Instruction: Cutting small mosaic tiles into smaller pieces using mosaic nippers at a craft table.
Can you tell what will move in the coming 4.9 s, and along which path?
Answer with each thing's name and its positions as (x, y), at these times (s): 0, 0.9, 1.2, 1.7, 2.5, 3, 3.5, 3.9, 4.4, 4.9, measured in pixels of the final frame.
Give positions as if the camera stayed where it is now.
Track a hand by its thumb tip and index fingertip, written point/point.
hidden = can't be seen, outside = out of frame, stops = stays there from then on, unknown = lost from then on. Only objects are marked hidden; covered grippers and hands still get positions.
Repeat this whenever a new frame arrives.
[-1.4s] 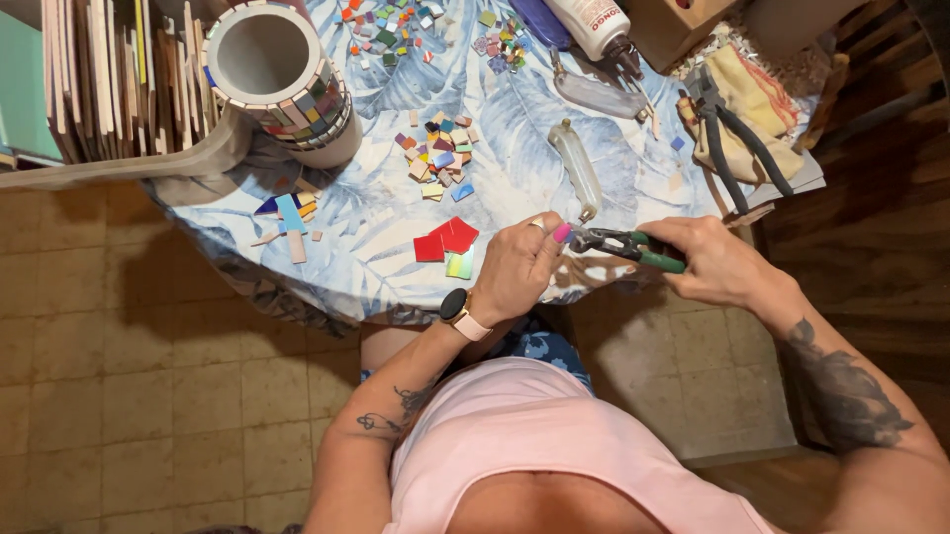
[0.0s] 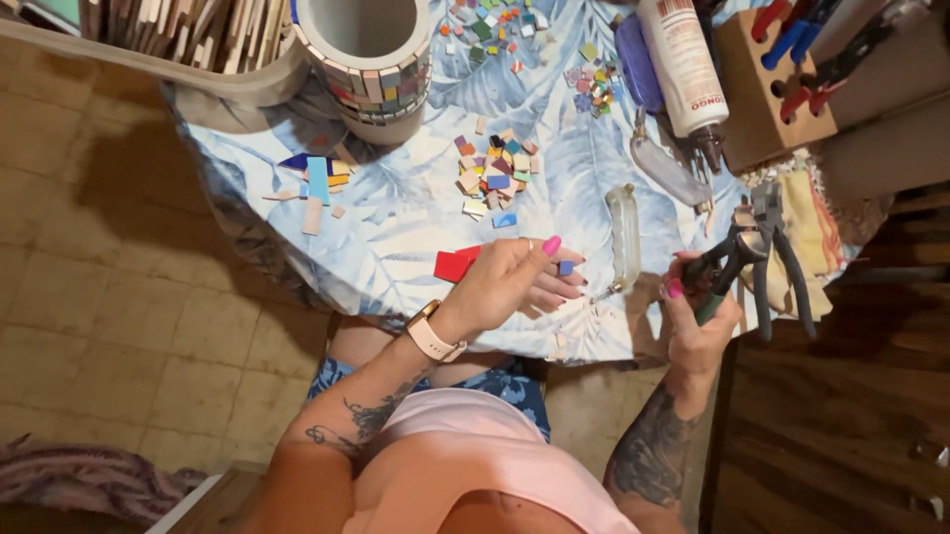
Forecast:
green-handled mosaic nippers: (727, 264) (736, 274) (727, 287) (536, 378) (396, 345) (395, 338) (474, 347) (624, 340) (682, 258) (691, 263)
small blue tile: (566, 268) (507, 183) stops
larger red angular tile: (471, 255) (471, 255) (471, 255) (471, 255) (471, 255) (471, 255) (471, 255) (471, 255) (471, 255) (491, 256)
left hand: (557, 236)/(583, 260) (507, 194)/(500, 167) (608, 389)/(603, 297) (528, 387)/(554, 355) (412, 349)/(439, 333) (403, 352)/(429, 327) (488, 348)/(516, 332) (661, 413)/(638, 277) (506, 315)/(475, 294) (504, 318)/(508, 282)
right hand: (669, 283)/(680, 260) (679, 284)/(687, 260) (680, 290)/(688, 270) (647, 255)/(690, 227) (521, 418)/(518, 352) (664, 314)/(686, 240) (623, 345)/(666, 266) (581, 376)/(618, 311) (646, 313)/(732, 281) (668, 291)/(725, 281)

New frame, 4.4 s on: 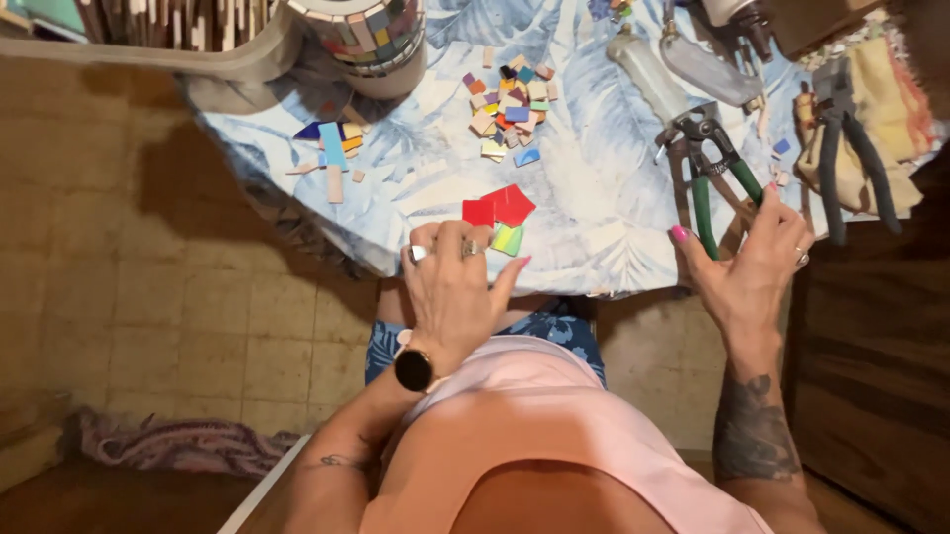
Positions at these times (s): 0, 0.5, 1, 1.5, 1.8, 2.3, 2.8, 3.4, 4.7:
green and yellow striped tile: (508, 239) (508, 239) (522, 241) (549, 253) stops
larger red angular tile: (511, 205) (507, 199) (492, 184) stops
left hand: (524, 256)/(489, 239) (525, 260)/(522, 223) (535, 258)/(521, 224) (540, 250)/(546, 236) stops
right hand: (678, 233)/(772, 184) (700, 207)/(766, 186) (676, 193)/(704, 170) (563, 223)/(554, 235) (561, 219)/(541, 222) (563, 224)/(541, 220) (563, 224)/(543, 221) (563, 223)/(543, 221) (649, 92)/(672, 81)

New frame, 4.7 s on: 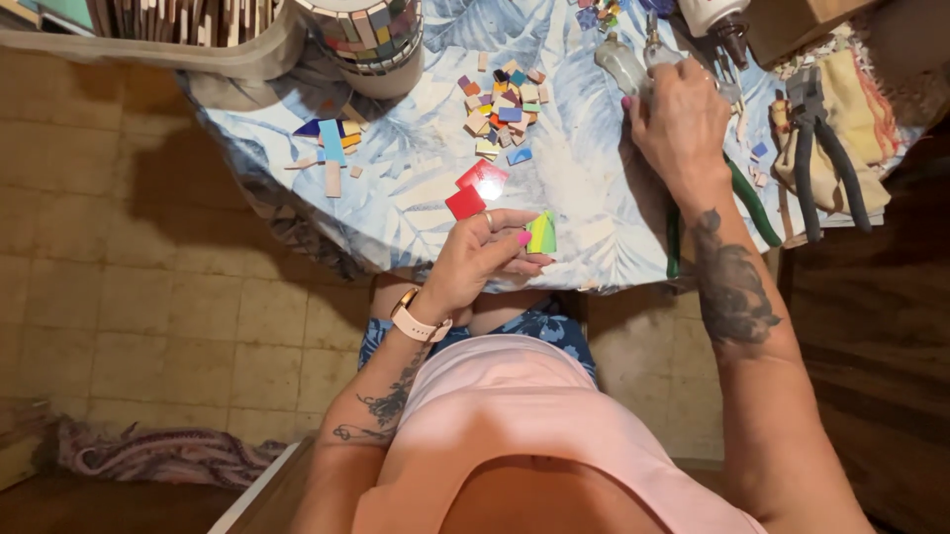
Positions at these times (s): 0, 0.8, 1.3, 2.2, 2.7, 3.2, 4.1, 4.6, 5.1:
clear pistol-grip glass cutter: (625, 71) (644, 200) (664, 245) (602, 252) (596, 248) (588, 244) (574, 242) (567, 239) (649, 212)
green and yellow striped tile: (540, 234) (538, 223) (560, 236) (552, 227) (550, 225) (551, 226) (545, 216) (545, 214) (553, 225)
left hand: (527, 238)/(540, 221) (532, 237)/(535, 202) (559, 241)/(559, 217) (557, 265)/(531, 210) (555, 272)/(535, 204) (561, 289)/(533, 207) (569, 271)/(527, 204) (569, 268)/(528, 201) (559, 272)/(534, 207)
right hand: (637, 93)/(658, 83) (670, 218)/(664, 196) (674, 221)/(678, 191) (607, 259)/(608, 237) (601, 259)/(607, 238) (597, 253)/(614, 242) (587, 248)/(598, 240) (575, 244)/(590, 239) (643, 204)/(633, 190)

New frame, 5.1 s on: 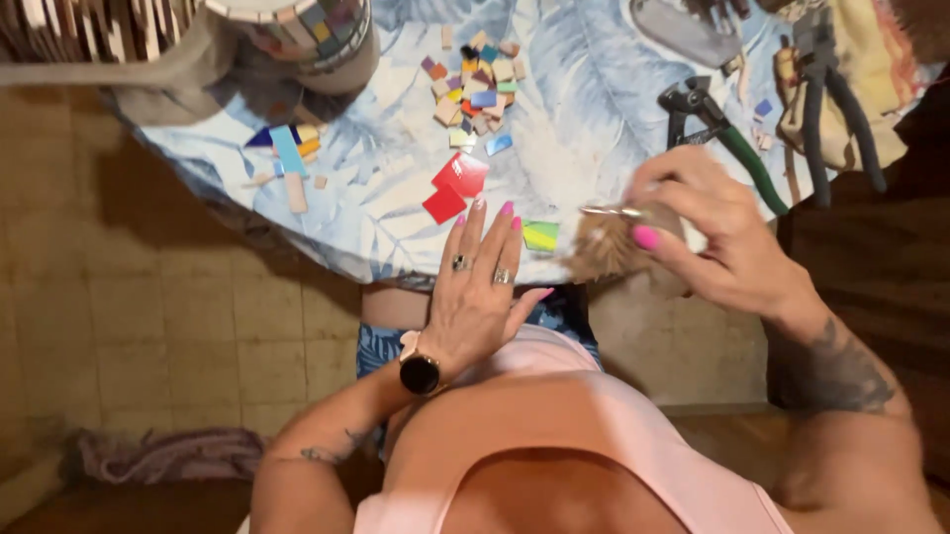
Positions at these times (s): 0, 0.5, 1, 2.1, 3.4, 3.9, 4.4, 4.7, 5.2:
clear pistol-grip glass cutter: (646, 223) (615, 228) (620, 86) (589, 90) stops
green and yellow striped tile: (540, 234) (540, 234) (548, 241) (560, 263) (538, 217) (538, 225) stops
black-handled running pliers: (828, 101) (828, 101) (828, 101) (868, 94) (633, 232) (624, 237) (619, 244) stops
left hand: (551, 286)/(518, 221) (541, 265)/(518, 220) (549, 258)/(541, 216) (579, 272)/(560, 265) (515, 200)/(526, 203) (522, 205)/(527, 207) stops
right hand: (639, 229)/(627, 209) (651, 242)/(666, 216) (637, 116)/(651, 109) (902, 173)/(885, 191) (678, 271)/(655, 282) (674, 275)/(642, 271) (666, 284)/(633, 279) stops

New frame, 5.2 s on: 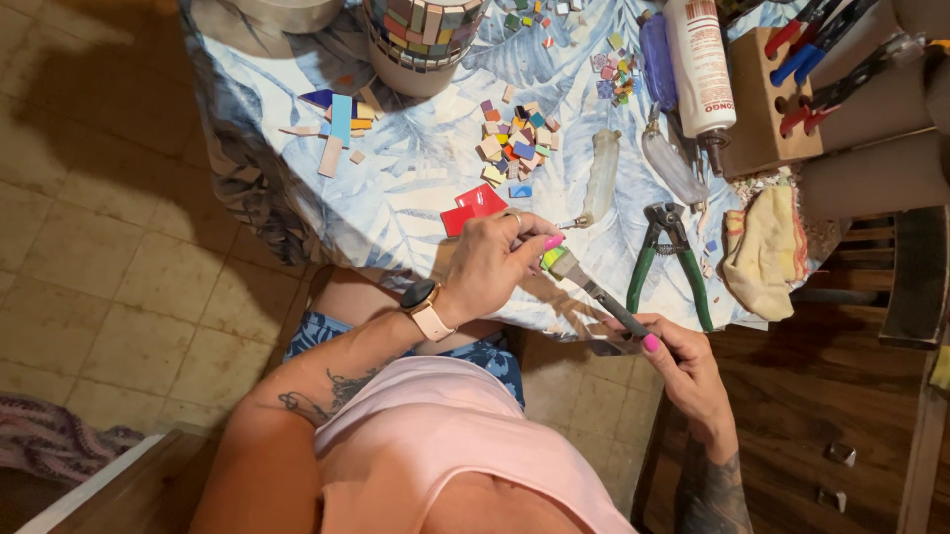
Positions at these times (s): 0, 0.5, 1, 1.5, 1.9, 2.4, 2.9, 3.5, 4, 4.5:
green-handled mosaic nippers: (668, 249) (668, 249) (668, 249) (668, 249) (668, 249) (668, 249) (668, 249) (668, 249) (672, 252) (745, 287)
green and yellow striped tile: (555, 260) (553, 263) (553, 270) (557, 268) (565, 279) (648, 245) (642, 272) (742, 244) stops
black-handled running pliers: (606, 300) (607, 310) (600, 318) (600, 319) (614, 333) (811, 242) (799, 244) stops
left hand: (556, 238)/(557, 239) (553, 240)/(557, 241) (547, 245)/(556, 242) (554, 248)/(561, 240) (562, 265)/(567, 257) (652, 222)/(647, 225) (644, 247)/(640, 239) (602, 254)/(601, 248) (594, 266)/(588, 247) (600, 273)/(601, 257)
right hand: (644, 338)/(613, 324) (624, 352)/(627, 303) (621, 362)/(616, 335) (615, 362)/(612, 335) (638, 373)/(635, 386) (792, 278)/(790, 280) (639, 280)/(664, 250) (724, 245)/(751, 236) (651, 266)/(663, 285) (740, 315)/(747, 347)

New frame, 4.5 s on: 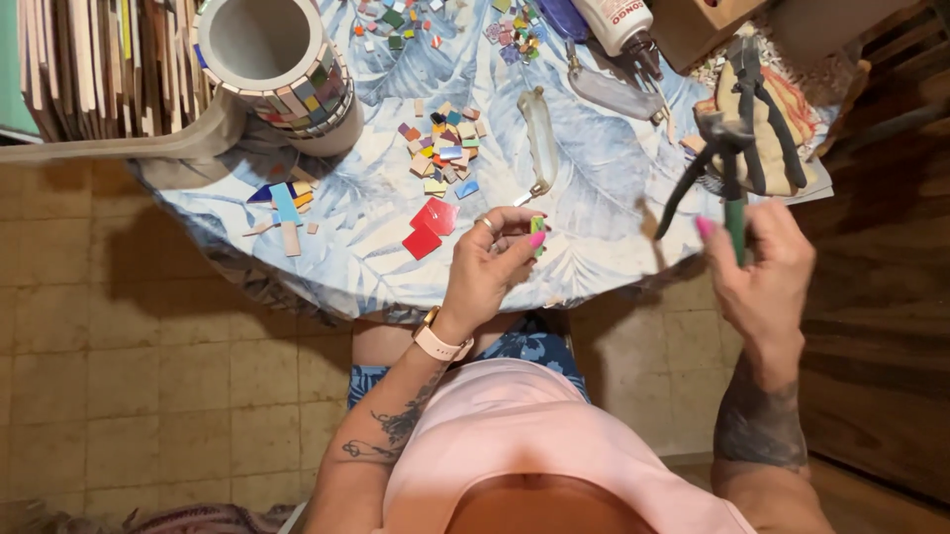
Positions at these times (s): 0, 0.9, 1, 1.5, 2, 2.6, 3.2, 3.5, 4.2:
green-handled mosaic nippers: (718, 181) (621, 262) (619, 264) (625, 271) (629, 276) (626, 276) (625, 280) (628, 282) (637, 267)
narrow green tile strip: (537, 233) (541, 246) (545, 250) (554, 253) (557, 254) (558, 256) stops
left hand: (541, 238)/(540, 222) (549, 250)/(547, 248) (555, 254)/(554, 252) (563, 255)/(563, 258) (568, 257)/(571, 261) (568, 257)/(571, 261) (565, 260)/(569, 252) (569, 263)/(573, 255) (554, 256)/(565, 240)
right hand: (706, 216)/(727, 245) (668, 287)/(635, 253) (670, 289)/(637, 256) (679, 294)/(651, 268) (684, 299)/(678, 294) (681, 303)/(644, 262) (654, 299)/(656, 289) (658, 303)/(669, 295) (666, 298)/(651, 262)

